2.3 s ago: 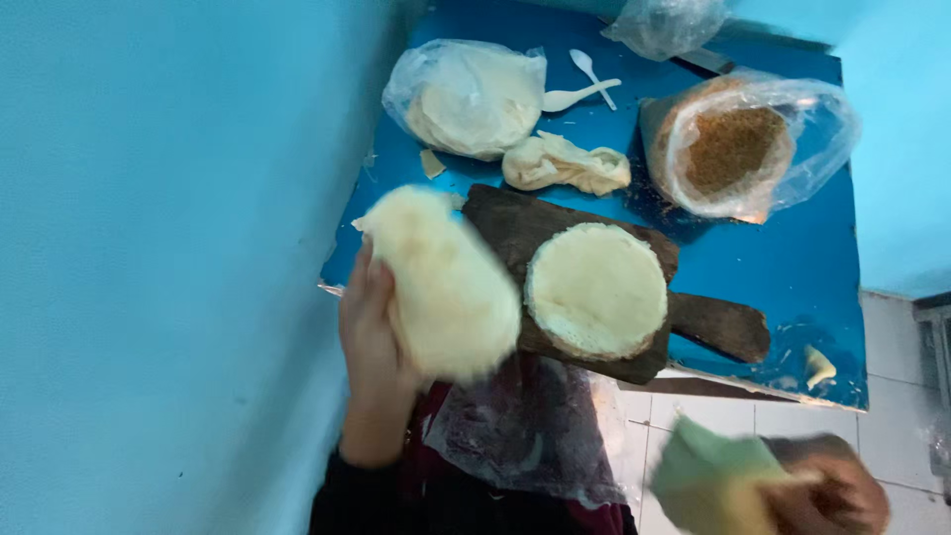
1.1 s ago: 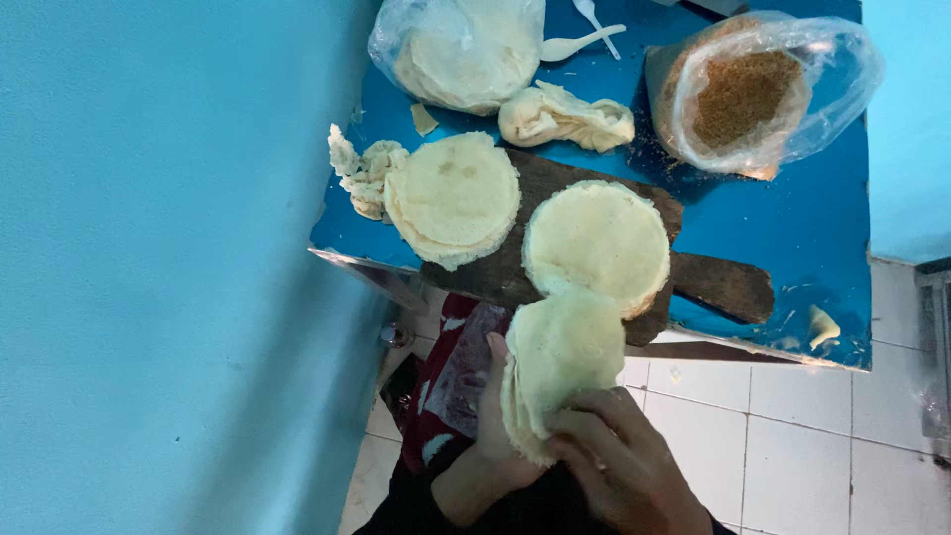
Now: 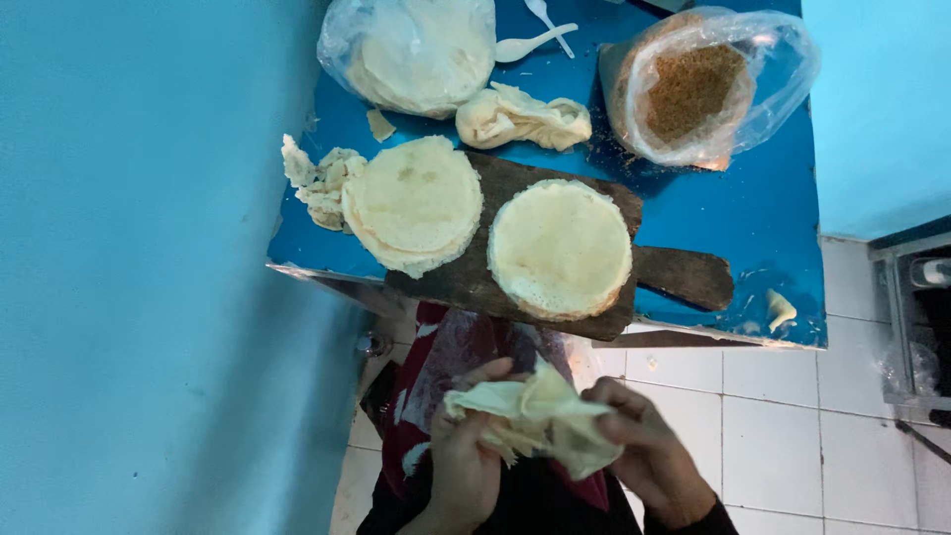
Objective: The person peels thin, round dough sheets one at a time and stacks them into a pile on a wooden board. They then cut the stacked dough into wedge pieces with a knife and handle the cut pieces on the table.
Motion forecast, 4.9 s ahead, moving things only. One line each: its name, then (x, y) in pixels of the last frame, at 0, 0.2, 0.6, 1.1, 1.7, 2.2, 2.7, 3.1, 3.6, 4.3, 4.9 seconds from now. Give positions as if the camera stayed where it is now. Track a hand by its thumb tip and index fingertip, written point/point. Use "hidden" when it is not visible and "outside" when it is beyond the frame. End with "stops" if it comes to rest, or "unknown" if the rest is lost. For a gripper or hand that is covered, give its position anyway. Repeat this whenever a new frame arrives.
thin round dough sheet: (572, 422) (643, 394) (719, 293) (622, 298) (577, 254) (580, 237) (565, 209) (564, 229) (568, 224) (557, 222) (557, 222)
thin round dough sheet: (493, 413) (473, 399) (428, 382) (498, 342) (496, 280) (489, 230) (425, 210) (429, 249) (407, 259) (532, 343) (529, 362)
left hand: (485, 393)/(500, 365) (436, 379)/(451, 360) (395, 365)/(408, 346) (563, 305)/(551, 242) (578, 233)/(566, 214) (553, 192)/(541, 181) (512, 240)/(519, 231) (497, 279)/(508, 265) (498, 273)/(513, 234) (487, 293)/(546, 268) (520, 320)/(547, 266)
right hand: (611, 414)/(597, 397) (681, 391)/(658, 368) (751, 268)/(750, 248) (634, 261)/(624, 228) (630, 261)/(613, 180) (627, 225)/(624, 218) (616, 241)/(612, 228) (617, 288)/(604, 268) (630, 303)/(612, 266) (572, 359)/(583, 334) (594, 343)/(589, 334)

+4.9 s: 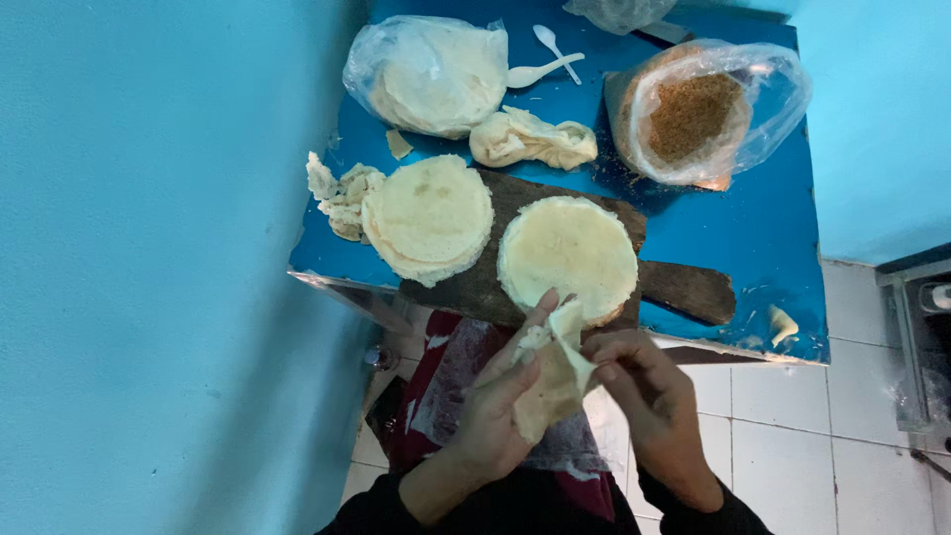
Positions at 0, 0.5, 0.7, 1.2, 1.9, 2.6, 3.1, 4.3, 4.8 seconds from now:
thin round dough sheet: (568, 354) (589, 361) (634, 348) (604, 362) (573, 236) (573, 248) stops
thin round dough sheet: (541, 386) (537, 397) (497, 372) (497, 393) (438, 226) (437, 235) (548, 346) (517, 418) (557, 399)
left hand: (534, 346)/(558, 296) (514, 356)/(545, 318) (421, 327)/(447, 300) (567, 365)/(569, 352) (508, 260)/(520, 244) (496, 270)/(516, 242) (544, 263)/(580, 241) (539, 358)/(552, 326) (541, 416)/(553, 400)
right hand: (601, 369)/(597, 360) (615, 355)/(614, 331) (679, 331)/(672, 303) (635, 344)/(627, 327) (598, 286)/(586, 270) (597, 308)/(590, 290) (563, 351)/(569, 287) (541, 416)/(550, 371) (593, 393)/(585, 374)

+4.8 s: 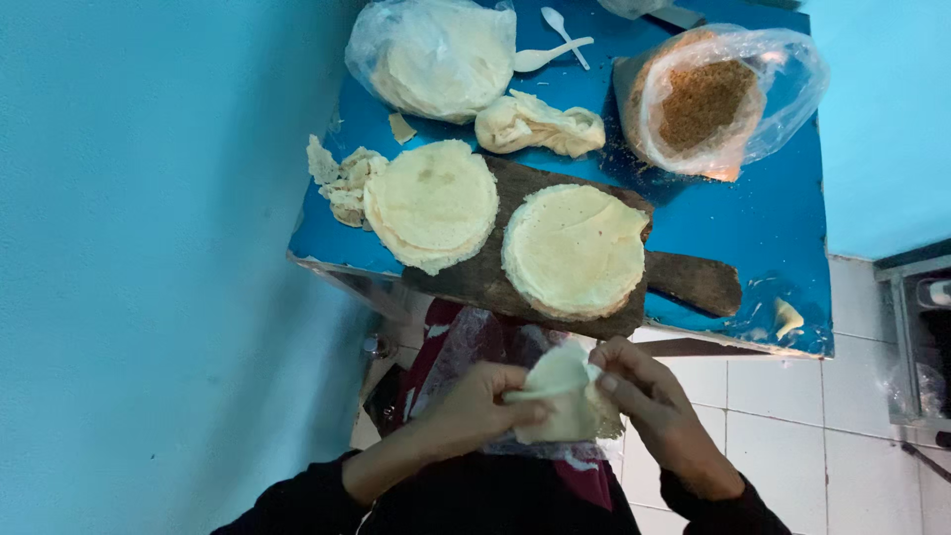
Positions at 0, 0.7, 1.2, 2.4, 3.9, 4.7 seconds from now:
thin round dough sheet: (565, 398) (583, 264) (583, 247) (564, 272) hidden hidden
stack of round dough sheets: (431, 205) (431, 205) (431, 205) (444, 192) (421, 318) (435, 319)
thin round dough sheet: hidden hidden hidden hidden (590, 224) (574, 242)
left hand: (547, 413)/(557, 397) (550, 245)/(536, 228) (546, 210)/(536, 194) (446, 167)/(441, 162) (376, 307)/(395, 280) (409, 295)/(424, 272)
right hand: (598, 390)/(590, 371) (635, 253)/(631, 245) (631, 224)/(631, 219) (485, 220)/(491, 141) (642, 189)/(640, 175) (599, 281)/(601, 248)

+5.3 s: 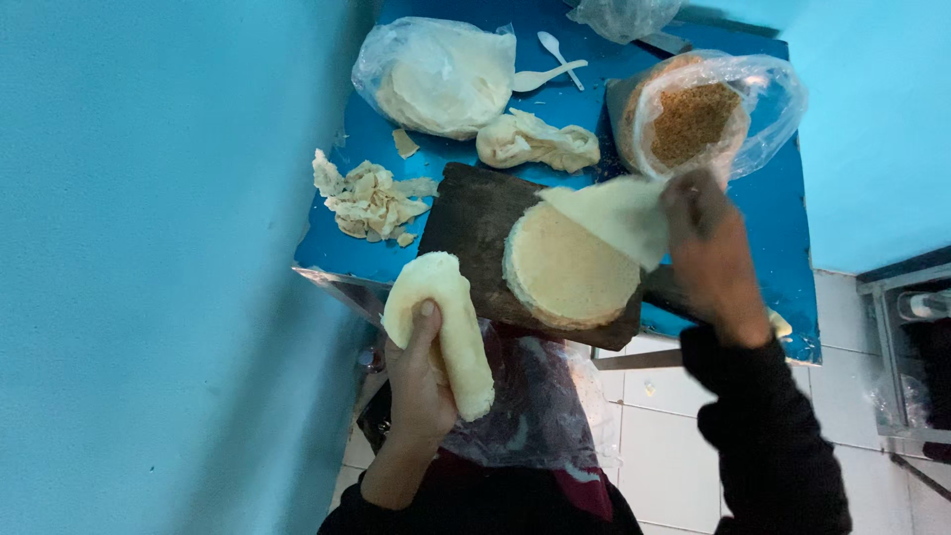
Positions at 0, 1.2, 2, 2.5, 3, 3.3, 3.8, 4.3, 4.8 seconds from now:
stack of round dough sheets: (441, 330) (491, 311) (451, 272) (454, 292) (422, 280) (421, 279) (431, 289) (436, 296) (446, 288)
thin round dough sheet: (617, 215) (571, 207) (585, 237) (585, 250) (587, 254) (582, 255) stops
left hand: (425, 302)/(433, 283) (526, 298)/(499, 251) (533, 270)/(533, 262) (531, 297)/(531, 286) (420, 230)/(416, 227) (355, 226)/(392, 228) (377, 235)/(414, 235) (388, 238)/(423, 235) (394, 245)/(430, 238)
right hand: (664, 196)/(663, 199) (606, 177)/(596, 138) (623, 251)/(626, 225) (620, 281)/(638, 259) (567, 312)/(547, 275) (576, 324)/(570, 298) (595, 314)/(590, 297) (595, 308)/(595, 299) (577, 324)/(576, 294)

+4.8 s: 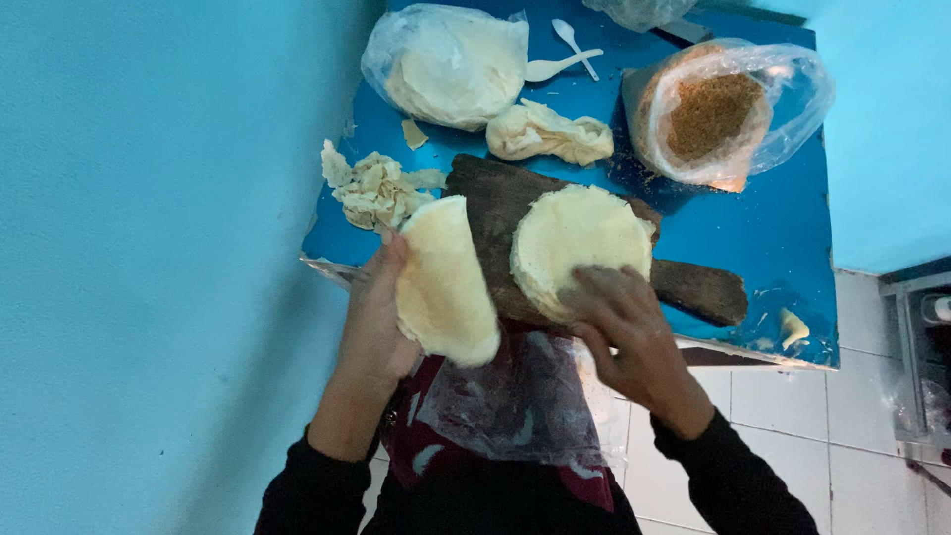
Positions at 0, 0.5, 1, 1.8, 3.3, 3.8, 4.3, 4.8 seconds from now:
stack of round dough sheets: (446, 282) (519, 282) (529, 296) (533, 298) (511, 357) (516, 365) (502, 366) (511, 367)
thin round dough sheet: hidden hidden hidden hidden (556, 320) (567, 343) (577, 340) (569, 355)
left hand: (392, 238)/(430, 231) (473, 292)/(522, 277) (498, 312)/(521, 259) (540, 353)/(527, 276) (498, 333)/(507, 306) (508, 342)/(508, 333) (511, 351)/(520, 337) (510, 358)/(514, 348)
right hand: (580, 323)/(579, 292) (525, 355)/(533, 326) (539, 356)/(541, 341) (556, 348)/(552, 341) (586, 320)/(592, 298) (570, 331)/(578, 318) (588, 334)/(593, 306) (584, 367)/(585, 337)

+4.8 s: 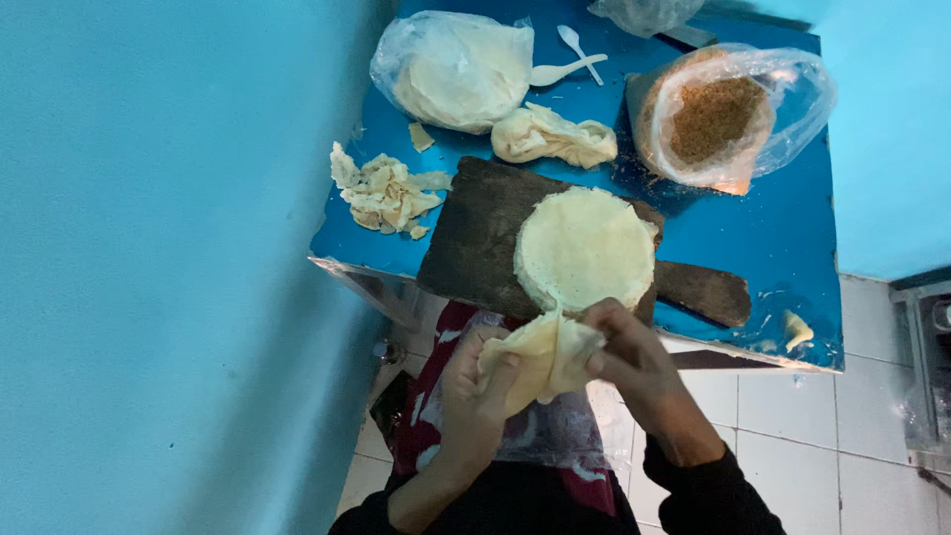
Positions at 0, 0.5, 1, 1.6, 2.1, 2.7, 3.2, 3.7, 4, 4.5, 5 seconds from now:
stack of round dough sheets: (516, 364) (498, 367) (421, 372) (471, 408) (455, 227) (451, 244) (506, 337) (523, 387) (568, 373) (562, 337) (567, 332)
thin round dough sheet: (572, 354) (580, 376) (647, 357) (618, 351) (597, 212) (591, 244) (599, 250) (588, 253) stops
left hand: (514, 355)/(518, 346) (504, 356)/(494, 334) (302, 328)/(335, 309) (559, 355)/(552, 337) (558, 242)/(562, 238) (529, 283)/(534, 275) (538, 259)/(546, 246) (530, 287)/(548, 280) (554, 373)/(566, 349) (523, 329)/(557, 306) (571, 376)/(562, 300)
right hand: (587, 365)/(588, 336) (574, 363)/(577, 349) (664, 329)/(663, 311) (633, 347)/(627, 321) (639, 251)/(647, 235) (630, 303)/(628, 295) (612, 337)/(621, 290) (568, 380)/(566, 356) (628, 338)/(629, 322) (564, 427)/(579, 392) (607, 378)/(593, 368)

